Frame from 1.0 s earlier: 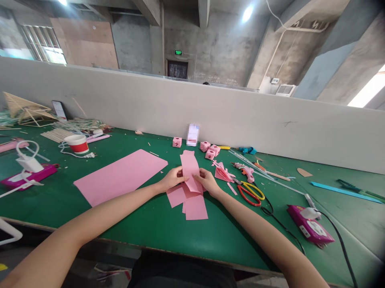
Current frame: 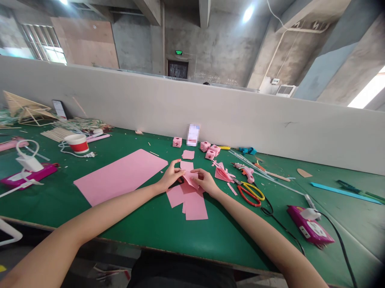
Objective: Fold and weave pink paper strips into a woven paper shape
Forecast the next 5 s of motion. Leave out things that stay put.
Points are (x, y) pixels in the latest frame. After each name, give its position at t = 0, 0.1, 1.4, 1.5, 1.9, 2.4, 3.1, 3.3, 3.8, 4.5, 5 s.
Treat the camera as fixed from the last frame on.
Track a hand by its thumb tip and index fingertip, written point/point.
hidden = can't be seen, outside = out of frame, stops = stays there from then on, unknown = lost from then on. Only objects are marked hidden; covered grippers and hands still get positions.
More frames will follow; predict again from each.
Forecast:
left hand: (186, 171)/(182, 161) (186, 170)/(183, 161) (190, 176)/(188, 170) (190, 177)/(189, 170) (188, 177)/(189, 170) (187, 176)/(187, 170) (186, 175)/(187, 168) (188, 176)/(188, 168) (186, 178)/(188, 170) (188, 168)/(188, 168) (189, 170)/(187, 167)
right hand: (192, 177)/(191, 173) (192, 177)/(191, 174) (192, 176)/(191, 176) (192, 177)/(191, 176) (195, 178)/(193, 177) (198, 175)/(197, 175) (198, 172)/(196, 171) (194, 175)/(193, 178) (196, 174)/(196, 178) (201, 169)/(200, 175) (197, 173)/(195, 175)

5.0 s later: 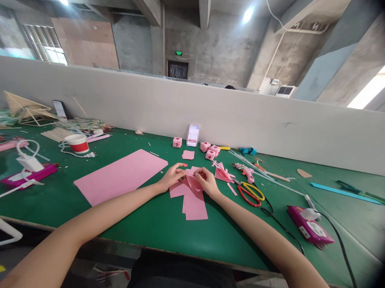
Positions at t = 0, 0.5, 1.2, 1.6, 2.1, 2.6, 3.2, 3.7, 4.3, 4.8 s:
folded pink paper strip: (193, 178) (194, 171) (192, 169) (187, 174) (188, 173) (188, 166) (190, 180) (194, 189) (197, 193) (197, 192)
left hand: (189, 170)/(187, 167) (191, 175)/(188, 167) (190, 181)/(187, 175) (185, 174)/(187, 171) (188, 173)/(187, 172) (190, 176)/(189, 169) (187, 173)/(187, 169) (190, 175)/(188, 170) (192, 178)/(189, 172) (190, 178)/(189, 172)
right hand: (197, 173)/(195, 175) (193, 177)/(192, 175) (197, 177)/(194, 165) (193, 182)/(194, 172) (194, 177)/(192, 168) (195, 174)/(194, 177) (196, 177)/(192, 176) (199, 171)/(193, 172) (192, 178)/(191, 179) (196, 174)/(195, 177)

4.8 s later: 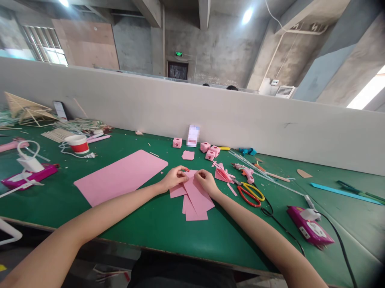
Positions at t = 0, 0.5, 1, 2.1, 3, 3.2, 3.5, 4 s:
folded pink paper strip: (197, 193) (197, 193) (195, 193) (179, 191) (179, 189) (179, 193) (180, 190) (194, 196)
left hand: (190, 178)/(189, 172) (191, 177)/(189, 172) (191, 176)/(189, 171) (190, 174)/(187, 172) (187, 171)/(186, 169) (189, 177)/(190, 173) (187, 173)/(188, 169) (187, 179)/(190, 173)

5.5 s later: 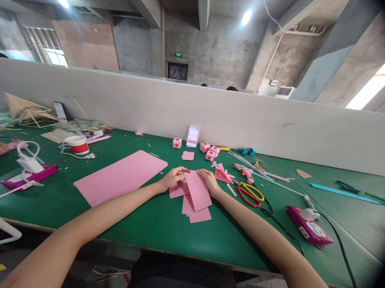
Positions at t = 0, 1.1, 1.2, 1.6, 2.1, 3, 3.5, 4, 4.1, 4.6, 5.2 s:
folded pink paper strip: (197, 190) (194, 187) (195, 187) (193, 176) (187, 170) (189, 185) (184, 185) (184, 180) stops
left hand: (185, 178)/(189, 173) (191, 193)/(198, 177) (191, 189)/(198, 183) (191, 178)/(194, 174) (183, 167)/(181, 174) (189, 182)/(200, 175) (187, 176)/(191, 174) (187, 174)/(190, 173) (190, 180)/(193, 177) stops

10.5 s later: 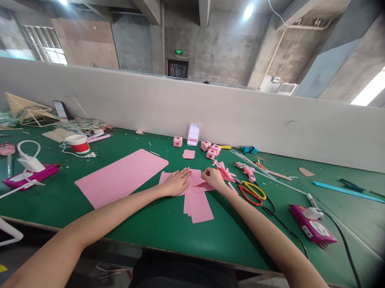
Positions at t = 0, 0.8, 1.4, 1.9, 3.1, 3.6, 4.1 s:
left hand: (190, 182)/(192, 173) (190, 181)/(191, 173) (190, 181)/(192, 173) (191, 182)/(191, 173) (187, 173)/(190, 165) (189, 176)/(192, 169) (191, 178)/(189, 166)
right hand: (203, 174)/(205, 178) (205, 175)/(206, 178) (200, 179)/(208, 182) (208, 179)/(214, 182) (185, 188)/(187, 177) (193, 179)/(191, 175) (196, 175)/(197, 167)

